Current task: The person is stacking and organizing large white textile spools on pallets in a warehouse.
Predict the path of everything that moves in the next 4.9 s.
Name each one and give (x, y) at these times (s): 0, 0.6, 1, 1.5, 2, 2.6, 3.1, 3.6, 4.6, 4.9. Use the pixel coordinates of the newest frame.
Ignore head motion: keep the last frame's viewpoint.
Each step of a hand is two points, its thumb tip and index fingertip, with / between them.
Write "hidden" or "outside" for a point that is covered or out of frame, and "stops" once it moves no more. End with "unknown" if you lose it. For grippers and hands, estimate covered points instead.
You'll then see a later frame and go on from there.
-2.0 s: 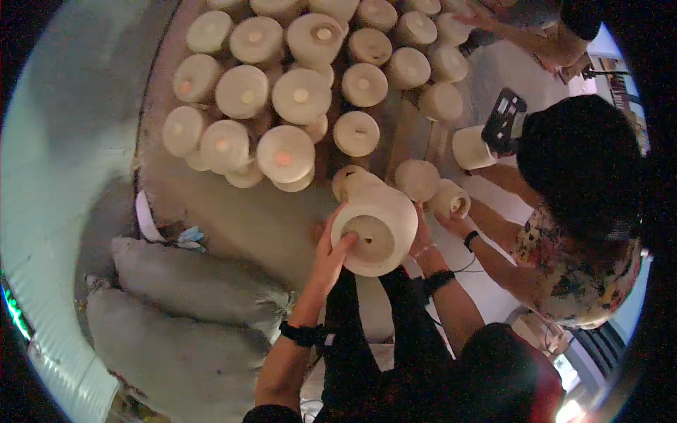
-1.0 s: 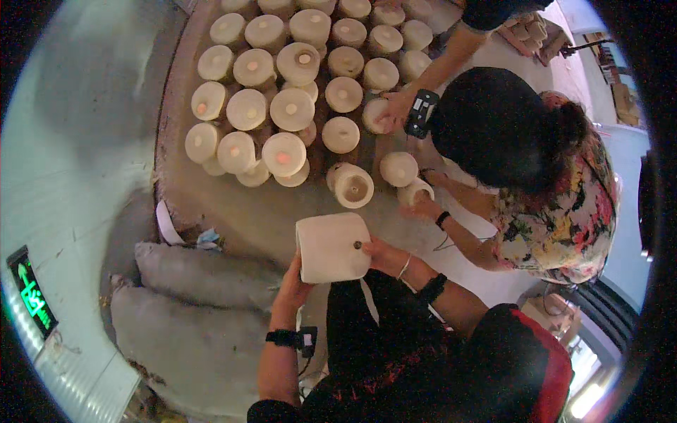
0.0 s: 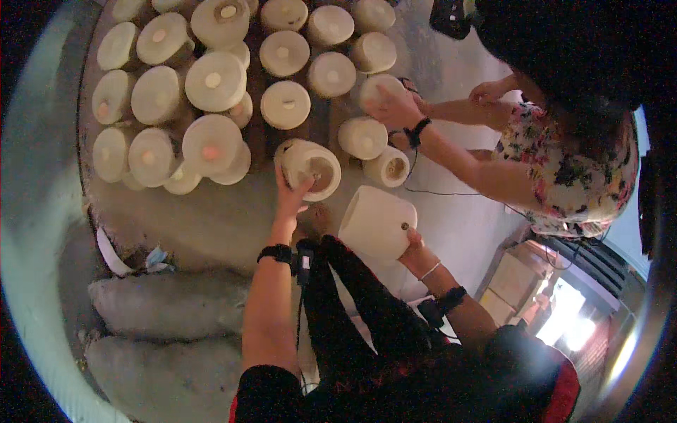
white spool with dark side spot: (378, 223) (388, 182) (378, 160) (364, 181) (343, 189) (278, 142) (292, 175) stops
white spool with orange mark: (313, 171) (320, 172) (317, 180) (317, 208) (311, 219) (314, 217) (308, 220) (311, 253) (345, 129) (336, 128)
white spool with brown cracks: (290, 155) (289, 155) (285, 162) (290, 193) (285, 202) (293, 212) stops
left hand: (313, 177)/(279, 167) (263, 166)/(290, 171) (267, 172)/(284, 160) (305, 205)/(281, 194) (290, 222)/(282, 212) (274, 226)/(290, 215) (280, 235)/(289, 225) (293, 268)/(289, 258) (331, 245)/(328, 234) (338, 249)/(333, 234)
right hand: (409, 229)/(390, 221) (432, 196)/(404, 183) (429, 175)/(402, 157) (407, 185)/(386, 175) (377, 181)/(365, 178) (292, 164)/(279, 115) (316, 216)/(313, 169) (336, 256)/(329, 213) (345, 152)/(362, 95) (335, 154)/(341, 97)

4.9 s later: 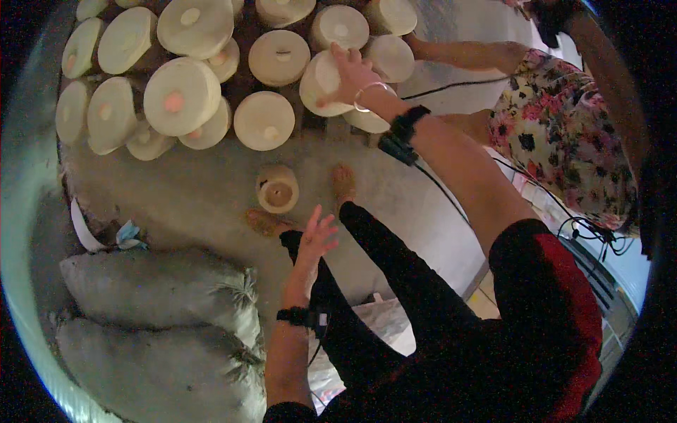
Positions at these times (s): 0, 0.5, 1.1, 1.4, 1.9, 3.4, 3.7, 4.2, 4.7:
white spool with orange mark: (328, 82) (330, 99) (335, 98) (329, 99) (334, 99) stops
white spool with brown cracks: (277, 188) (277, 188) (277, 188) (277, 188) (277, 188) (271, 198) (301, 209) (330, 185) (321, 161)
plain white spool: (367, 118) (367, 118) (367, 118) (381, 118) (382, 122) stops
left hand: (324, 225)/(319, 208) (327, 239)/(320, 222) (321, 141)/(303, 130) (327, 108)/(304, 103) (326, 113)/(300, 107) (248, 191)/(264, 190) (302, 232)/(271, 212) (319, 193)/(294, 180) (312, 169)/(287, 162)
right hand: (326, 113)/(336, 50) (324, 127)/(330, 68) (368, 147)/(379, 94) (364, 148)/(374, 103) (365, 155)/(375, 109) (281, 192)/(284, 177) (324, 190)/(315, 192) (340, 196)/(347, 157) (343, 139)/(350, 128)

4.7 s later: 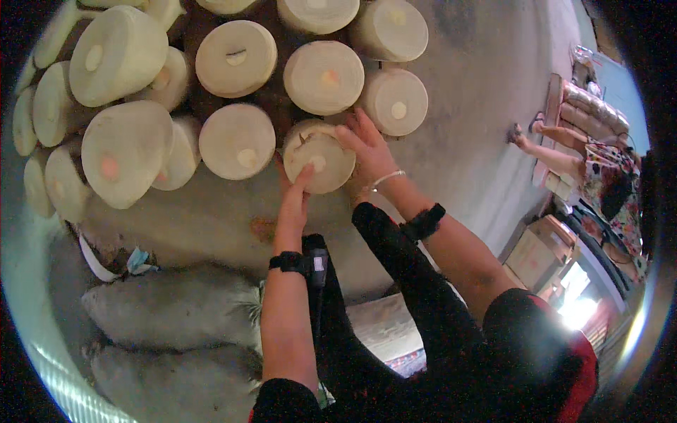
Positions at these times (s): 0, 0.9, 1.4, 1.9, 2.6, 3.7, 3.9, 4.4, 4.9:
white spool with orange mark: (324, 77) (324, 77) (324, 77) (324, 77) (324, 77) (324, 77) (324, 77) (320, 62) (327, 62)
left hand: (310, 167)/(283, 159) (308, 168)/(291, 154) (305, 163)/(290, 149) (273, 162)/(294, 151) (344, 260)/(323, 232) (351, 280)/(331, 254) (329, 222)/(298, 203) (317, 171)/(294, 170) (316, 169)/(301, 164)
right hand: (340, 126)/(349, 107) (336, 96)/(330, 101) (331, 116)/(334, 112) (333, 99)/(335, 100) (305, 41)/outside (307, 24)/outside (326, 108)/(304, 32) (342, 98)/(308, 39) (307, 29)/outside

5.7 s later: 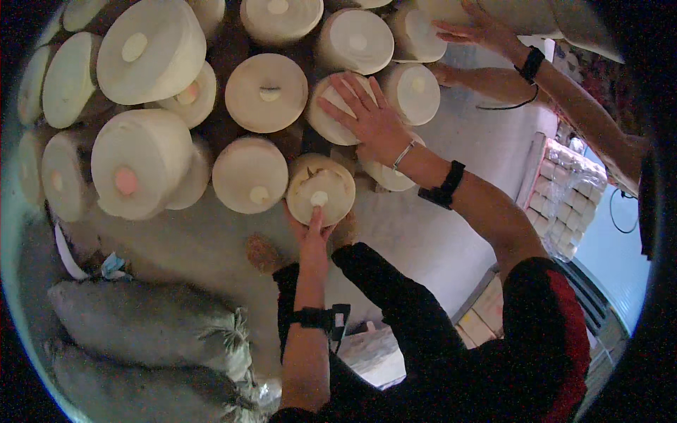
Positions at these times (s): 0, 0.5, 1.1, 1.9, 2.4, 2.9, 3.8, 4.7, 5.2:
plain white spool: (392, 167) (392, 167) (392, 167) (380, 155) (377, 174) (372, 177) (371, 179) (384, 184) (384, 184)
left hand: (316, 208)/(297, 200) (316, 207)/(298, 197) (319, 204)/(303, 193) (329, 336)/(315, 310) (314, 350)/(312, 328) (309, 345)/(313, 325) (299, 344)/(303, 325) (300, 333)/(304, 315) (304, 330)/(305, 311)
right hand: (357, 147)/(322, 103) (353, 150)/(313, 111) (346, 151)/(312, 112) (371, 187)/(390, 129) (367, 195)/(382, 153) (355, 198)/(371, 155) (353, 205)/(365, 161) (361, 228)/(391, 180) (363, 227)/(389, 197)

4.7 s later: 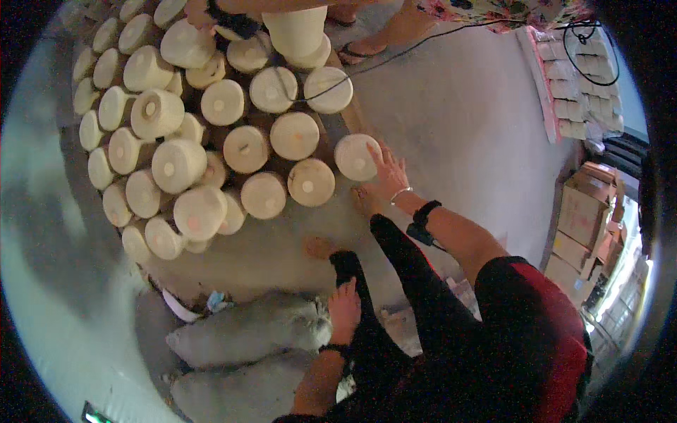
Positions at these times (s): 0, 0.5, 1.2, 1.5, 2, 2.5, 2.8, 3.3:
plain white spool: (358, 157) (358, 157) (358, 157) (358, 157) (358, 157) (354, 161) (349, 153) (340, 138)
left hand: (355, 298)/(353, 281) (359, 294)/(353, 278) (368, 272)/(348, 259) (389, 251)/(370, 234) (388, 251)/(370, 234) (388, 253)/(370, 236) (386, 259)/(370, 243) (385, 259)/(371, 244)
right hand: (366, 197)/(366, 151) (363, 195)/(377, 163) (359, 188)/(352, 147) (334, 119)/(335, 66) (332, 120)/(330, 69) (362, 190)/(357, 136) (359, 178)/(352, 134) (350, 163)/(335, 119)

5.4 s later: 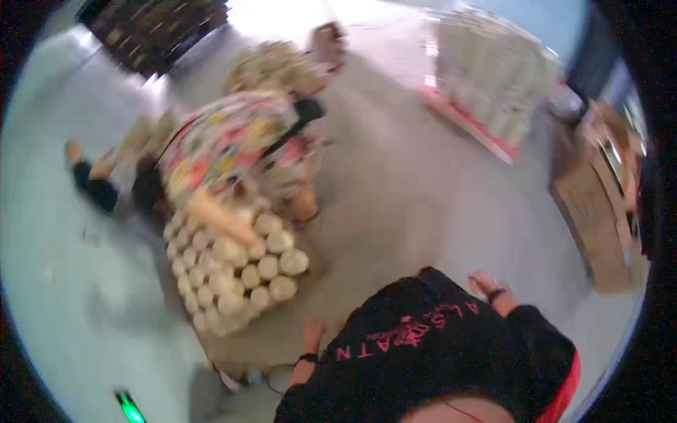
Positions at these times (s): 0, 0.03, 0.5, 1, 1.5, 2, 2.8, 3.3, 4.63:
stack of white spools: hidden hidden (502, 77) (502, 77) (502, 77) (502, 77) (502, 77) (502, 77) (490, 103)
left hand: (321, 319)/(318, 316) (324, 317)/(322, 315) (345, 266)/(344, 259) (432, 122)/(415, 118) (485, 102)/(468, 103) (474, 45)/(464, 51) (476, 50)/(472, 41) (481, 33)/(475, 23) (495, 43)/(486, 37)
right hand: (463, 271)/(461, 272) (469, 270)/(467, 272) (479, 214)/(479, 209) (533, 230)/(530, 235) (530, 132)/(527, 138) (493, 82)/(481, 92) (481, 84)/(468, 79) (482, 68)/(465, 69) (492, 98)/(476, 95)

